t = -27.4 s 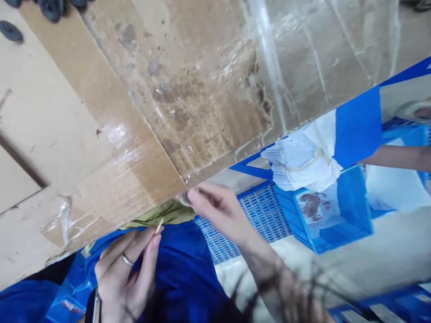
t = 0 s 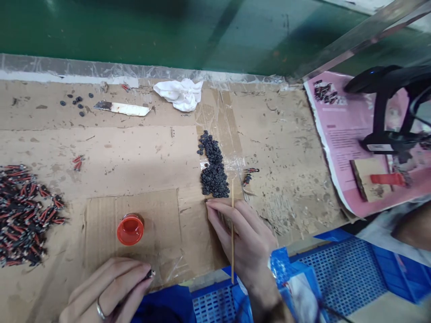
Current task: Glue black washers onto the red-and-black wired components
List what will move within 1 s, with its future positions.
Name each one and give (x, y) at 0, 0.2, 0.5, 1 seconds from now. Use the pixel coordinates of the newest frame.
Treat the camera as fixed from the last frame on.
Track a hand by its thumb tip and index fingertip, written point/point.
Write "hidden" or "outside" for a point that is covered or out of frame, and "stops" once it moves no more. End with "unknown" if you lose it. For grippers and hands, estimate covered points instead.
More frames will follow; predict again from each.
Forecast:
thin wooden stick: (233, 231) (232, 231) (231, 228) (229, 250)
small black washer: (206, 201) (204, 201) (203, 198) (189, 236)
right hand: (211, 211)/(208, 208) (209, 210)/(208, 208) (208, 209)/(205, 206) (193, 240)/(196, 244)

